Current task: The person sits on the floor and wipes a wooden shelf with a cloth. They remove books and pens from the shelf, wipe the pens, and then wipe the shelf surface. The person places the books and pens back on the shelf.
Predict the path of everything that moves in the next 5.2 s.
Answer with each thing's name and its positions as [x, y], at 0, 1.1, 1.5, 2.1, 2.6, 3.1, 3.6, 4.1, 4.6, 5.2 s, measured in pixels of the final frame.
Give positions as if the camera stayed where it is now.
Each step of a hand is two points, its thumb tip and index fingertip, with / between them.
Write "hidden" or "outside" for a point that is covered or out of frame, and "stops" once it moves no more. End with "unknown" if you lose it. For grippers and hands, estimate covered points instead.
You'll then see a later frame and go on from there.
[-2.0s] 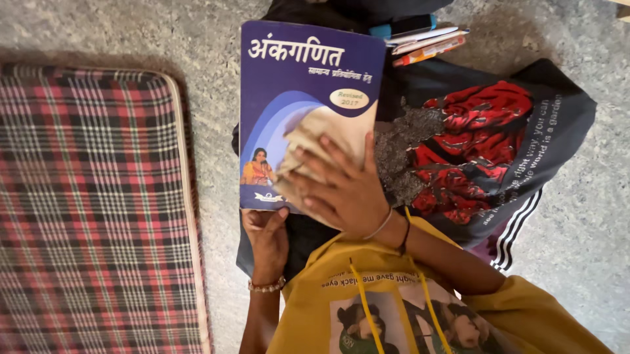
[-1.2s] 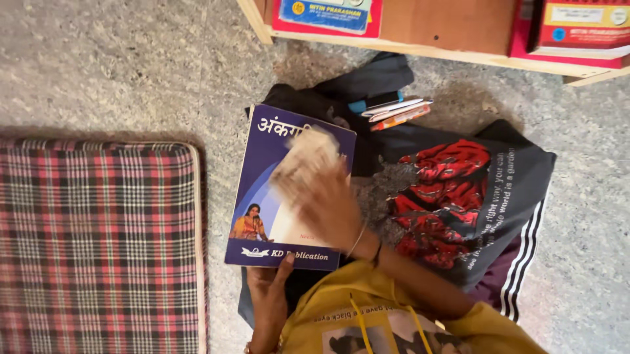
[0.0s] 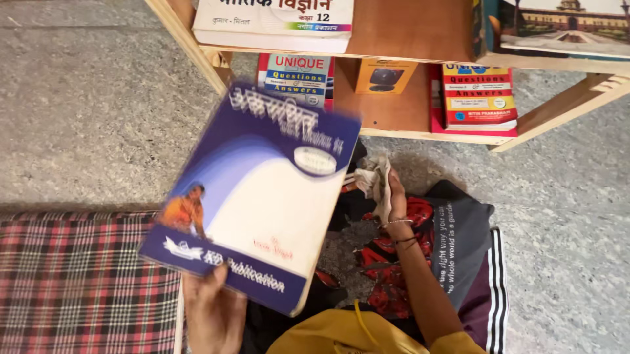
beige cleaning cloth: [375, 185] [392, 189] [403, 182] [394, 177] [392, 187] [390, 181] [374, 177] [379, 178] [372, 172] [378, 175]
black and blue highlighter: [340, 175] [340, 175] [340, 175] [373, 163] [397, 184] [393, 189] [382, 182] [384, 185] [377, 179] [387, 173]
right hand: [392, 173]/[382, 166] [405, 165]/[387, 162] [417, 159]/[399, 153] [400, 181]/[399, 160] [414, 174]/[393, 170] [406, 178]/[395, 176] [381, 176]/[389, 165] [388, 174]/[387, 165] [381, 174]/[383, 161] [382, 177]/[389, 161]

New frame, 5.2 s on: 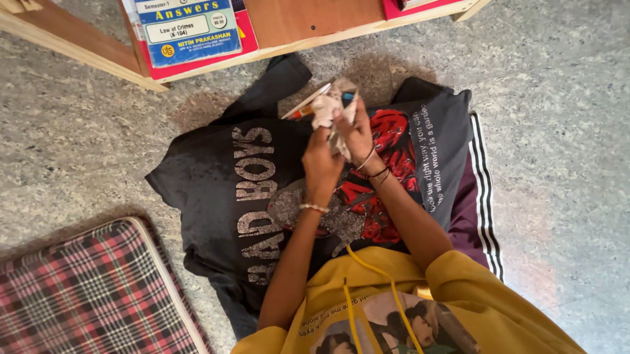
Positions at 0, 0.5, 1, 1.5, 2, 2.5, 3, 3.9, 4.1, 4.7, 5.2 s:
beige cleaning cloth: [333, 113] [326, 116] [322, 113] [327, 119] [342, 115] [348, 111] [323, 123] [319, 156] [335, 135] [317, 154] [322, 146]
black and blue highlighter: [344, 110] [336, 106] [334, 118] [337, 126] [347, 136] [352, 136] [314, 117] [308, 114] [321, 110] [297, 113] [304, 113]
left hand: [344, 148]/[331, 125] [335, 139]/[326, 129] [337, 138]/[325, 131] [340, 145]/[321, 124] [353, 146]/[336, 132] [346, 137]/[349, 138] [309, 126]/[318, 123] [290, 126]/[305, 134] [314, 127]/[324, 129] [299, 126]/[301, 112] [294, 131]/[301, 114]
right hand: [338, 114]/[340, 92] [339, 111]/[336, 96] [340, 113]/[336, 100] [337, 116]/[329, 107] [353, 106]/[344, 108] [362, 100]/[353, 96] [333, 126]/[330, 115] [318, 149]/[312, 135] [335, 129]/[334, 116] [312, 147]/[310, 134] [313, 140]/[314, 127]

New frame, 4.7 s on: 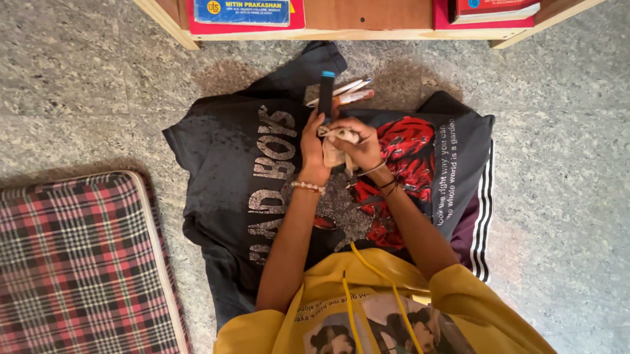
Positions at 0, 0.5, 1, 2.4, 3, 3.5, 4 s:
beige cleaning cloth: [339, 146] [345, 138] [366, 126] [352, 126] [371, 122] [384, 107] [360, 106]
black and blue highlighter: [326, 100] [334, 102] [353, 107] [351, 100] [357, 123] [369, 118] [359, 101]
left hand: [325, 114]/[329, 101] [320, 118]/[329, 102] [344, 123]/[343, 104] [342, 133]/[338, 104] [354, 128]/[352, 105] [356, 141]/[360, 108] [355, 133]/[349, 121]
right hand: [335, 138]/[336, 124] [337, 131]/[341, 118] [361, 117]/[367, 107] [351, 120]/[357, 110] [371, 112]/[377, 104] [382, 103]/[385, 92] [354, 119]/[375, 80]

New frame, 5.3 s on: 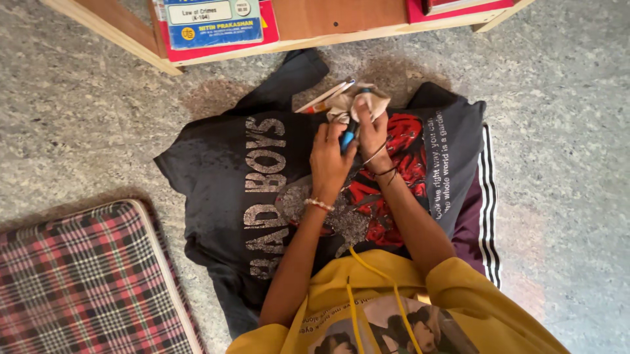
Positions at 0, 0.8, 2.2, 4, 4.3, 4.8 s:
beige cleaning cloth: [360, 106] [371, 110] [368, 115] [376, 110] [385, 107] [386, 110]
orange pen: [317, 108] [317, 108] [317, 108] [317, 108] [317, 108] [346, 102]
left hand: [356, 143]/[342, 126] [359, 137]/[354, 132] [357, 148]/[346, 137] outside [333, 82]/[331, 71] [323, 112]/[322, 104]
right hand: [362, 103]/[362, 94] [379, 93]/[366, 103] [359, 108]/[361, 102] [386, 87]/[379, 87] [409, 84]/[388, 83] [413, 88]/[393, 83]

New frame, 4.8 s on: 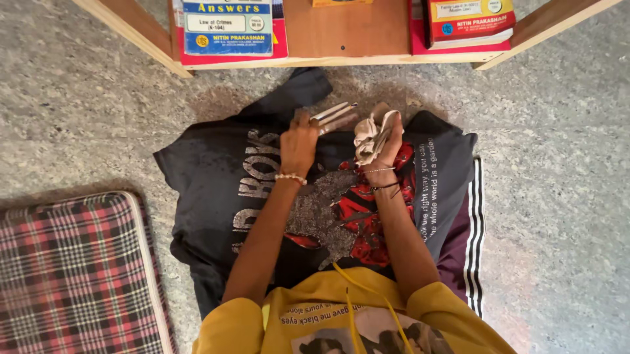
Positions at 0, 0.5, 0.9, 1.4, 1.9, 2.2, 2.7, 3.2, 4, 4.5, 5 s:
beige cleaning cloth: [373, 135] [365, 124] [359, 126] [334, 140] [363, 125] [357, 124] [345, 131] [341, 136] [361, 126] [342, 128] [328, 138]
orange pen: [336, 124] [340, 125] [349, 148] [336, 128] [347, 139] [343, 140] [331, 149] [328, 151] [345, 147] [342, 121] [331, 111]
left hand: [313, 131]/[313, 124] [330, 143]/[322, 142] [351, 164]/[351, 150] [322, 145]/[332, 153] [336, 152]/[346, 164] [337, 158]/[339, 152] [334, 163]/[330, 158] [335, 164]/[331, 160] [342, 168]/[342, 158] [332, 154]/[331, 149] [332, 156]/[326, 156]
right hand: [399, 117]/[382, 110] [394, 124]/[371, 108] [366, 128]/[392, 103] [336, 142]/[336, 125] [369, 119]/[368, 106] [360, 121]/[355, 113] [348, 131]/[346, 120] [343, 141]/[352, 113] [364, 121]/[358, 113] [345, 132]/[341, 130] [330, 141]/[330, 124]

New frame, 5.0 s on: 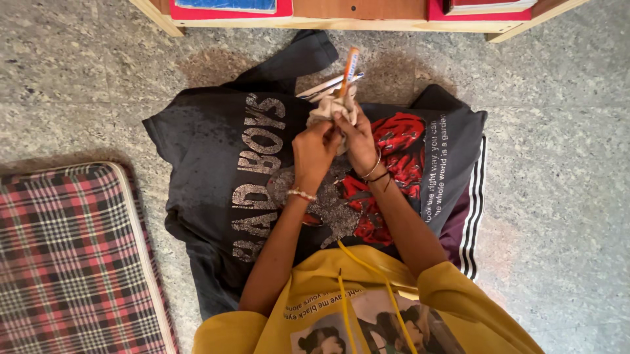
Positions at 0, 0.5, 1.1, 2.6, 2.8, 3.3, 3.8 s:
beige cleaning cloth: [334, 111] [372, 97] [363, 100] [343, 111] [343, 113] [365, 103] [369, 124]
orange pen: [348, 82] [364, 112] [362, 104] [354, 97] [351, 98] [359, 128] [360, 150]
left hand: [339, 130]/[332, 130] [348, 134]/[343, 137] [345, 131]/[346, 144] [339, 133]/[331, 137] [341, 137]/[331, 138] [350, 157]/[340, 161] [344, 176]/[332, 183]
right hand: [336, 114]/[336, 96] [383, 89]/[373, 82] [372, 94]/[366, 88] [346, 111]/[342, 107] [344, 113]/[339, 104] [375, 90]/[365, 87] [382, 81]/[376, 100]

